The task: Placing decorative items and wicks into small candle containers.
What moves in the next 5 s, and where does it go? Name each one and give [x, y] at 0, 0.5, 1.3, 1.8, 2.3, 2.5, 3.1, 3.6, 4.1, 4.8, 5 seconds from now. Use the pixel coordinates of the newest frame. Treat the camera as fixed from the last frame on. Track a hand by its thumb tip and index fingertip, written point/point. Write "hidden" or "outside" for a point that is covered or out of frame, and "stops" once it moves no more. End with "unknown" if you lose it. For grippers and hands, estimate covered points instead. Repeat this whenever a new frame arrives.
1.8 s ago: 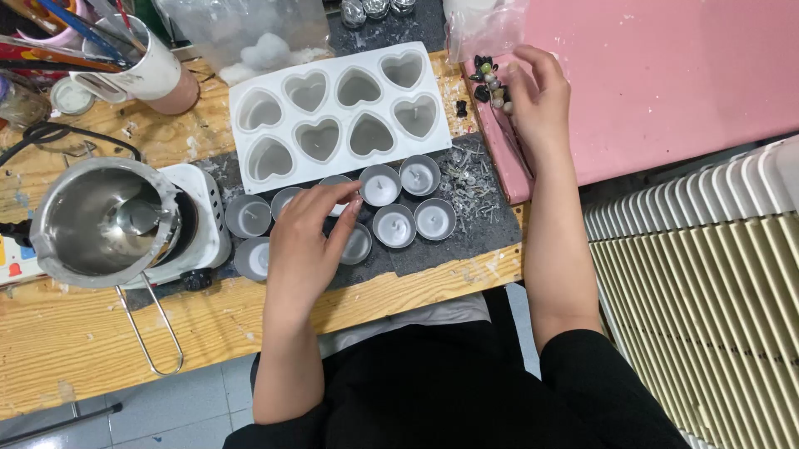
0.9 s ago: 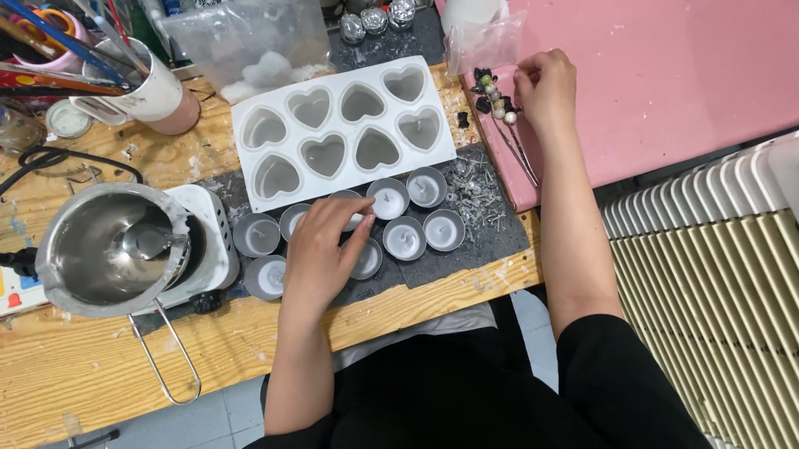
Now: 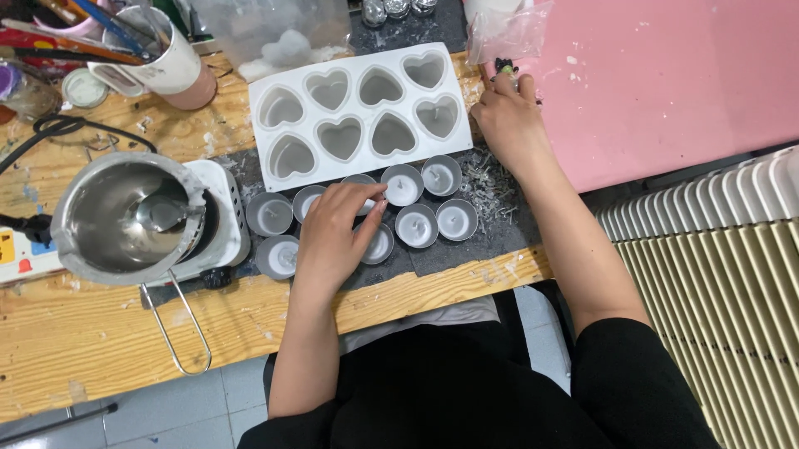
small black ornament: hidden [473, 148] [440, 176] [424, 206] [408, 230] [403, 229] [408, 228] stops
left hand: [385, 206]/[382, 189] [390, 209]/[389, 192] [419, 194]/[422, 171] [400, 205]/[401, 192] [395, 215]/[394, 200] [396, 214]/[395, 199] [398, 242]/[402, 236] [400, 240]/[403, 235] [394, 220]/[401, 206] [446, 182]/[445, 170] [423, 179]/[425, 164]
right hand: [484, 116]/[486, 118] [471, 157]/[479, 143] [454, 184]/[446, 168] [441, 211]/[436, 195] [420, 244]/[421, 230] [415, 244]/[416, 234] [429, 254]/[419, 239] [429, 255]/[419, 240] [506, 195]/[492, 186] [502, 108]/[506, 96] [507, 100]/[510, 99]

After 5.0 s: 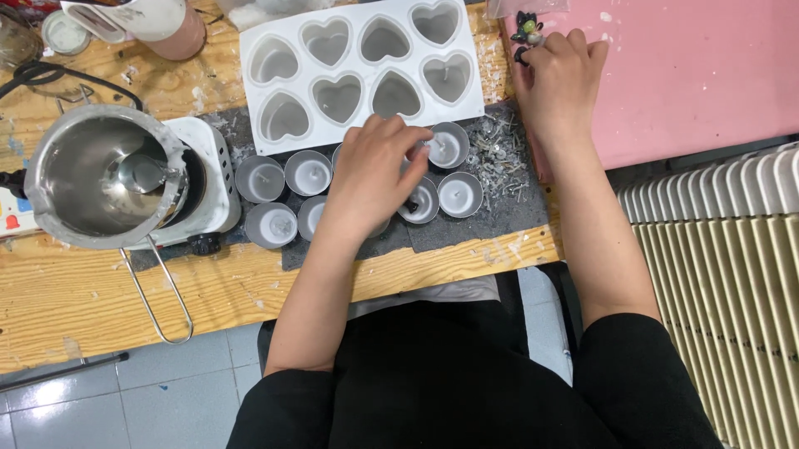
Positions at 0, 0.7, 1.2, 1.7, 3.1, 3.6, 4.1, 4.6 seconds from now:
round black rose ornament: [521, 55] [490, 98] [463, 123] [472, 185] [479, 186] [482, 189] [480, 190] [469, 190]
left hand: [424, 155]/[427, 139] [391, 155]/[394, 133] [420, 170]/[426, 139] [451, 233]/[460, 172] [456, 232]/[465, 166] [460, 222]/[460, 168] stops
right hand: [524, 67]/[527, 67] [503, 105]/[511, 77] [474, 133]/[478, 116] [484, 196]/[485, 179] [490, 193]/[486, 174] [494, 192]/[496, 178] [485, 198]/[480, 177] [474, 190]/[479, 183]

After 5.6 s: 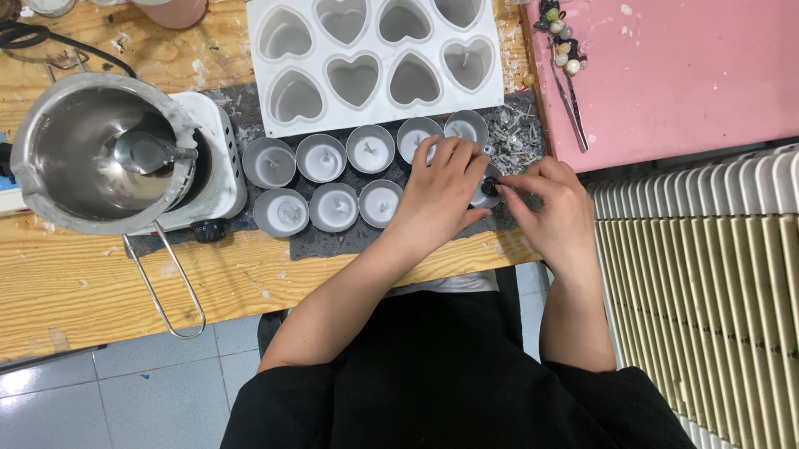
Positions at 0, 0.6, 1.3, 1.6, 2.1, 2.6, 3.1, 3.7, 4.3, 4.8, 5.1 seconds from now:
black bow ornament: [573, 49] [573, 49] [573, 49] [573, 49] [573, 49] [579, 40] [592, 39] [529, 106] [443, 128] [423, 131] [421, 128]
left hand: [482, 217]/[484, 161] [482, 217]/[484, 161] [483, 219]/[486, 159] [487, 218]/[484, 155] [463, 179]/[450, 138] [444, 165]/[436, 130] [428, 152]/[431, 131] [426, 163]/[427, 126] [408, 171]/[406, 122] stops
right hand: [504, 191]/[505, 176] [497, 208]/[491, 186] [531, 191]/[521, 169] [569, 143]/[571, 128] [582, 49]/[586, 29] [579, 54]/[585, 36] [595, 43]/[602, 33] [540, 109]/[541, 86] [455, 135]/[452, 121] [437, 139]/[438, 127] [435, 140]/[437, 130]

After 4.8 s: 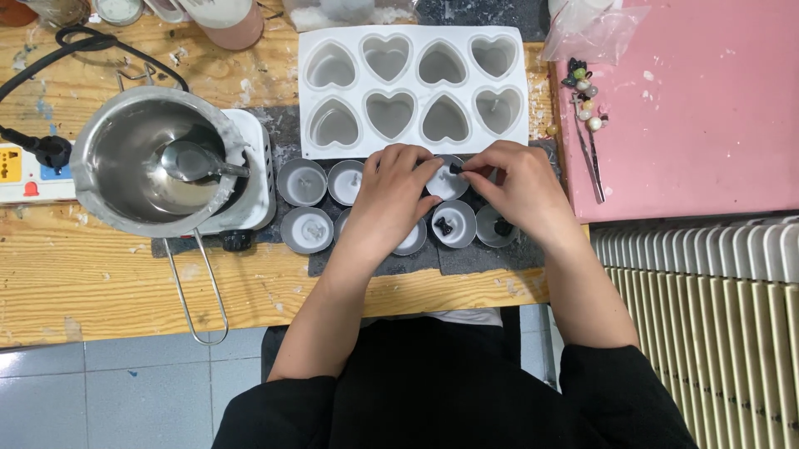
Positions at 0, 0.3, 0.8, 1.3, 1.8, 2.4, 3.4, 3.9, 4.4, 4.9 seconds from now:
left hand: [436, 203]/[440, 160] [438, 203]/[440, 161] [441, 204]/[440, 163] [441, 204]/[439, 162] [443, 205]/[439, 162] [444, 205]/[445, 149] [428, 189]/[442, 145] [440, 182]/[450, 146] [414, 194]/[416, 165] [411, 267]/[391, 216]
right hand: [467, 177]/[469, 167] [465, 177]/[468, 169] [458, 175]/[462, 170] [460, 176]/[461, 169] [463, 196]/[460, 181] [461, 198]/[454, 179] [478, 194]/[469, 175] [598, 122]/[606, 111] stops

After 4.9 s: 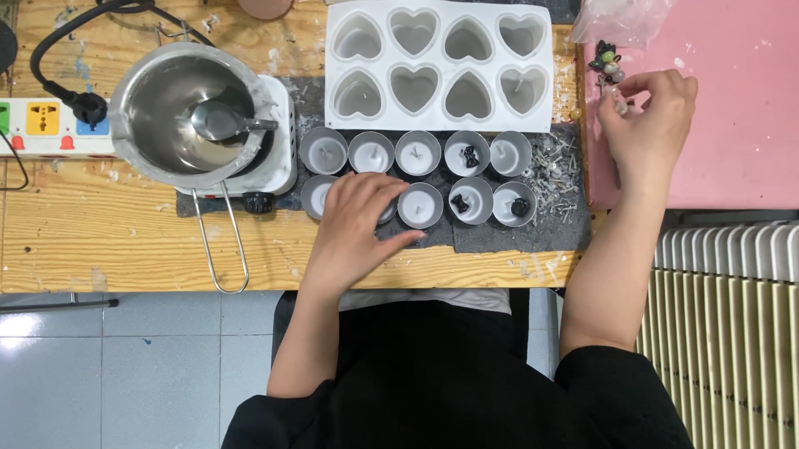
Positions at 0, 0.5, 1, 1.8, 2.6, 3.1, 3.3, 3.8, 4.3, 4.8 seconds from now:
pale yellow bead: [615, 90] [615, 90] [615, 90] [615, 90] [615, 90] [615, 90] [615, 90] [616, 78] [551, 134] [508, 146]
left hand: [422, 238]/[405, 187] [427, 237]/[417, 181] [424, 235]/[416, 190] [423, 235]/[415, 190] [446, 231]/[430, 171] [481, 207]/[477, 165] [495, 195]/[494, 152] [474, 173]/[476, 140] [483, 175]/[491, 139] [477, 181]/[497, 144]
right hand: [618, 109]/[625, 102] [448, 221]/[448, 208] [450, 228]/[440, 209] [437, 236]/[432, 207] [459, 237]/[446, 206] [651, 104]/[659, 98] [628, 101]/[635, 91] [621, 85]/[630, 87] [549, 142]/[555, 133] [507, 163]/[511, 149]

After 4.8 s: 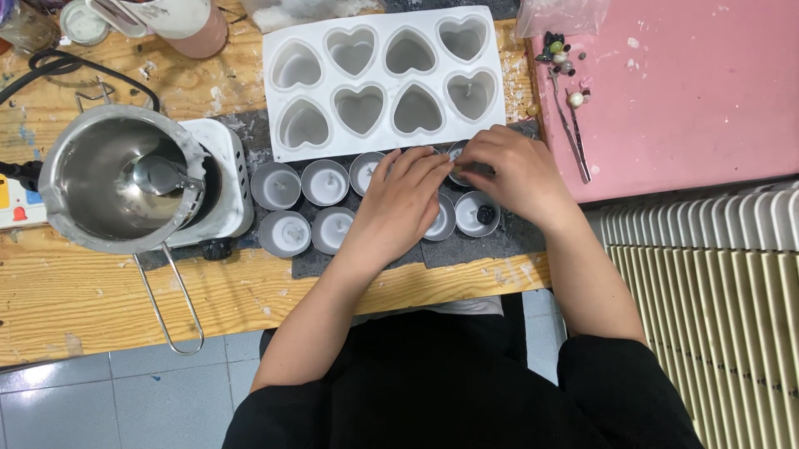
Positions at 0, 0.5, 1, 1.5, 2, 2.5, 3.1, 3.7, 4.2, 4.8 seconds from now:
left hand: [433, 201]/[447, 162] [435, 198]/[448, 161] [433, 202]/[448, 163] [432, 205]/[447, 165] [434, 206]/[448, 165] [438, 207]/[459, 174] [436, 212]/[454, 183] stops
right hand: [462, 178]/[464, 164] [457, 175]/[459, 164] [471, 181]/[460, 170] [472, 186]/[458, 174] [477, 183]/[460, 171] [536, 110]/[538, 104] [485, 155]/[485, 139] [481, 164]/[475, 153] [487, 170]/[482, 151] [514, 162]/[496, 148]

